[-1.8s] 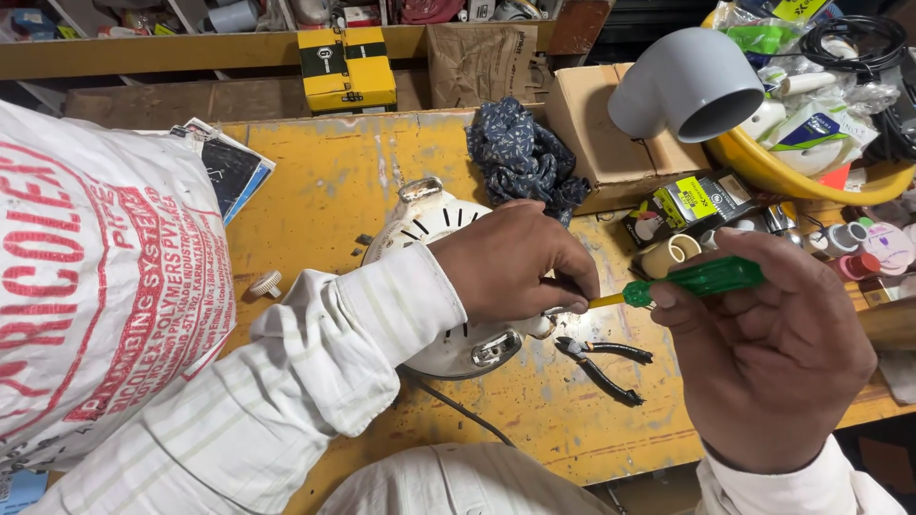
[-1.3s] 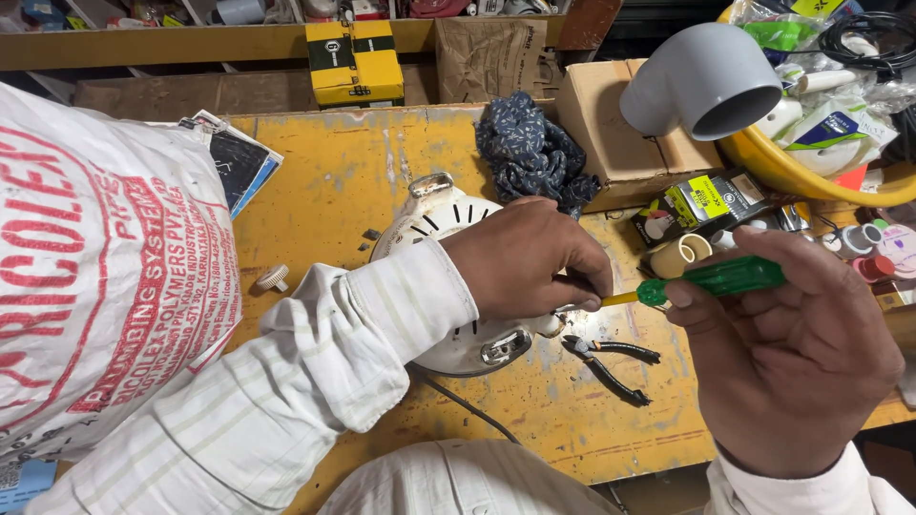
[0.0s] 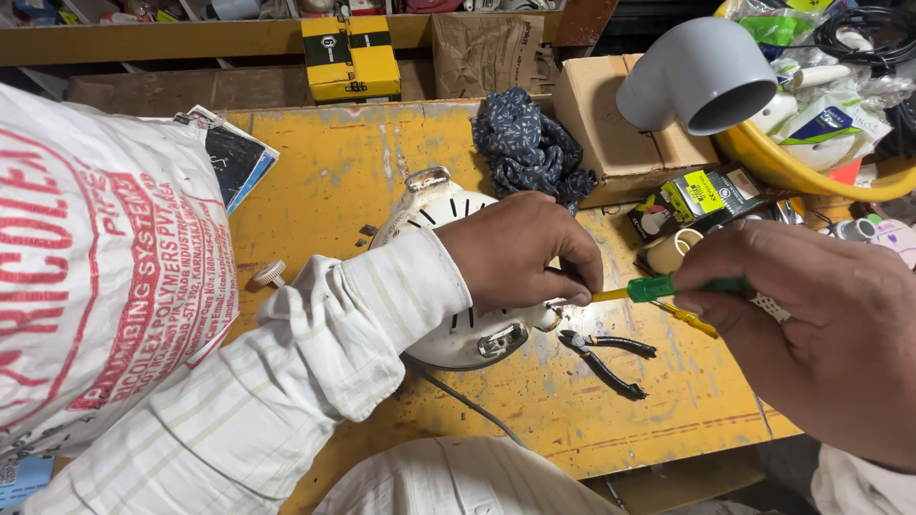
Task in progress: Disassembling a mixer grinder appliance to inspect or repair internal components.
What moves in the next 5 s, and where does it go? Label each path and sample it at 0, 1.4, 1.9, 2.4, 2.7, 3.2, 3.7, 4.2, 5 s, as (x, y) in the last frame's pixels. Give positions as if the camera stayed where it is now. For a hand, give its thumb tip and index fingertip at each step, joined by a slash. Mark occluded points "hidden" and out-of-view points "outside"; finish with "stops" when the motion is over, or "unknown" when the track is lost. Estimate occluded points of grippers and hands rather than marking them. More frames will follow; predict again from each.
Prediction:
green-handled screwdriver: (658, 289) (674, 290) (682, 294) (761, 306) (745, 319) (713, 293) (701, 289) (697, 298) (684, 299)
left hand: (580, 303)/(589, 294) (532, 276)/(536, 244) (537, 288)/(544, 259) (571, 293)/(580, 281) (619, 305)/(629, 278) (610, 310)/(626, 301) (603, 303)/(620, 294) (600, 304)/(616, 298) (450, 246)/(439, 199)
right hand: (699, 297)/(695, 273) (695, 311)/(681, 273) (700, 328)/(703, 269) (787, 324)/(807, 292) (772, 335)/(787, 304) (715, 291)/(749, 268) (701, 285)/(734, 266) (686, 312)/(730, 289) (702, 306)/(729, 279)

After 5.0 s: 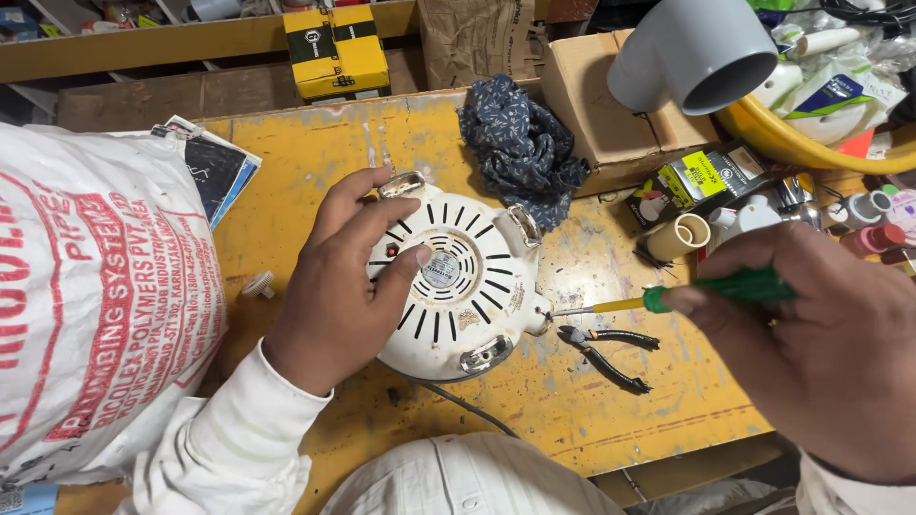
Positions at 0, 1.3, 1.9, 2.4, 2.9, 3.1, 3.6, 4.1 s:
green-handled screwdriver: (670, 298) (673, 317) (670, 294) (677, 313) (703, 315) (718, 325) (702, 311) (658, 303)
left hand: (424, 252)/(410, 203) (420, 249)/(414, 212) (422, 248)/(415, 214) (421, 249)/(417, 215) (554, 291)/(567, 260) (569, 296)/(590, 283) (569, 310)/(602, 298) (589, 321)/(594, 312)
right hand: (689, 305)/(716, 275) (681, 338)/(699, 311) (709, 305)/(688, 261) (707, 337)/(676, 284) (707, 330)/(700, 286) (704, 347)/(707, 303) (705, 326)/(718, 319) (618, 358)/(620, 347)

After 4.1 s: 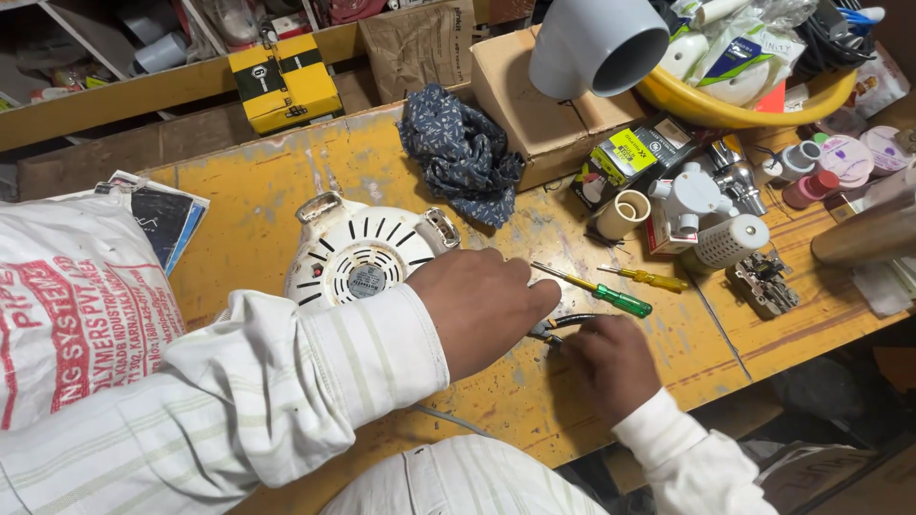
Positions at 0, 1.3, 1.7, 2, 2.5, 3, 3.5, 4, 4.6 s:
black-handled cutting pliers: (561, 328) hidden (540, 335) (569, 343) stops
white vented mixer grinder base cover: (368, 285) (368, 285) (368, 285) (368, 285) (368, 285) (352, 296) (350, 292) (354, 281) (361, 285)
left hand: (517, 317)/(522, 308) (561, 340)/(547, 296) (510, 385)/(504, 347) (326, 388)/(305, 387) (271, 381)/(227, 339) (293, 357)/(259, 299) (285, 349)/(257, 297) (403, 391)/(386, 333) (405, 386)/(386, 361)
right hand: (574, 347)/(574, 337) (551, 356)/(551, 332) (557, 335)/(550, 323) (553, 220)/(553, 216) (520, 225)/(523, 216) (430, 259)/(415, 217) (428, 253)/(418, 206) (538, 316)/(534, 310) (470, 341)/(465, 301)

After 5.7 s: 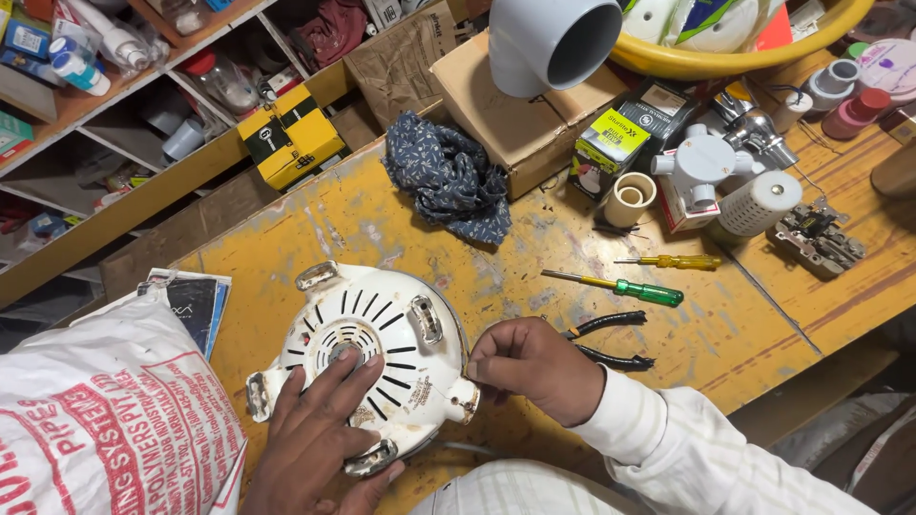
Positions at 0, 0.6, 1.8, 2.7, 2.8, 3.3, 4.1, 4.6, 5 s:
white vented mixer grinder base cover: (358, 356) (367, 360) (366, 389) (373, 388) (378, 382) (374, 391) (373, 382) (348, 375) (350, 411)
left hand: (394, 465)/(366, 450) (275, 418)/(263, 382) (264, 375)/(283, 366) (276, 374)/(283, 350) (282, 374)/(287, 344) (285, 375)/(289, 355) (280, 372)/(288, 352) (289, 399)/(263, 378) (256, 397)/(243, 381)
right hand: (478, 367)/(478, 374) (466, 305)/(464, 312) (487, 311)/(483, 316) (489, 318)/(484, 321) (492, 318)/(485, 314) (499, 379)/(492, 350) (506, 363)/(502, 332) (387, 350)/(397, 302) (403, 333)/(402, 304)

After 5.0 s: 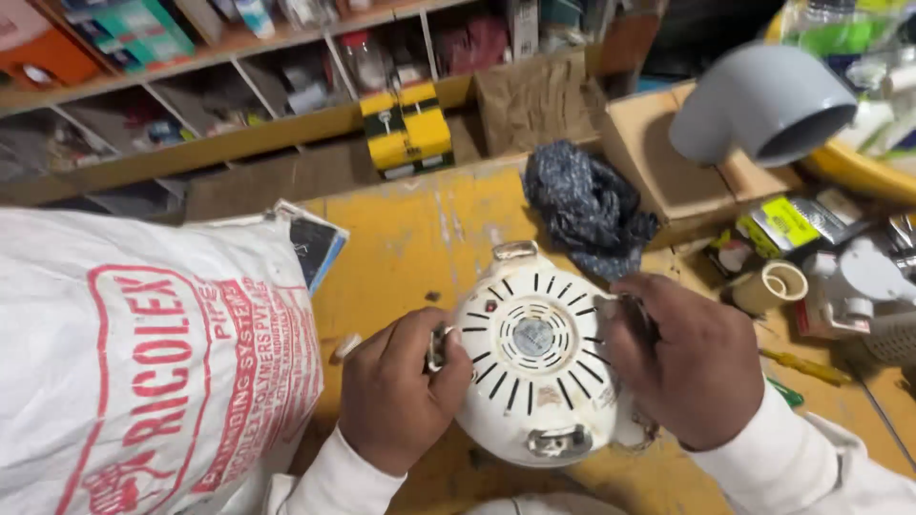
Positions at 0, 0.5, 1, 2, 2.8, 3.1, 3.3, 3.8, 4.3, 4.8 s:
white vented mixer grinder base cover: (534, 352) (525, 323) (513, 308) (451, 240) (416, 234) (420, 230) (421, 230) (424, 232) (417, 227) (426, 226)
left hand: (454, 307)/(444, 289) (448, 309)/(437, 292) (477, 421)/(405, 267) (410, 346)/(385, 249) (359, 320)/(364, 256) (363, 319)/(371, 261) (365, 322)/(375, 264) (366, 334)/(385, 272) (353, 322)/(374, 259) (365, 311)/(379, 264)
right hand: (619, 293)/(627, 265) (609, 275)/(625, 259) (569, 220)/(594, 215) (699, 370)/(685, 357) (645, 438)/(640, 436) (646, 435)/(638, 435) (648, 433)/(639, 434) (654, 436)/(655, 436) (649, 426)/(655, 427) unknown

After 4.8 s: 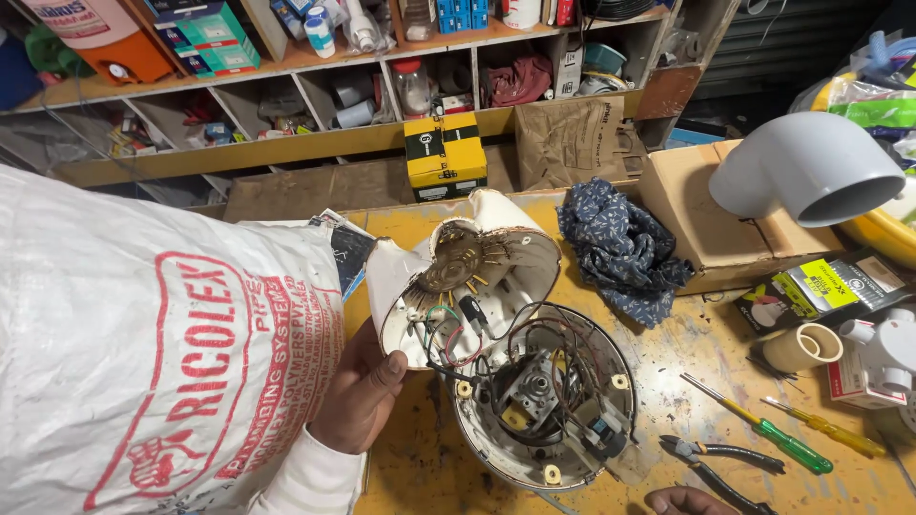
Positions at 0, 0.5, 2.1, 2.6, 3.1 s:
left hand: (400, 355)/(413, 310) (396, 365)/(416, 306) (369, 340)/(402, 302) stops

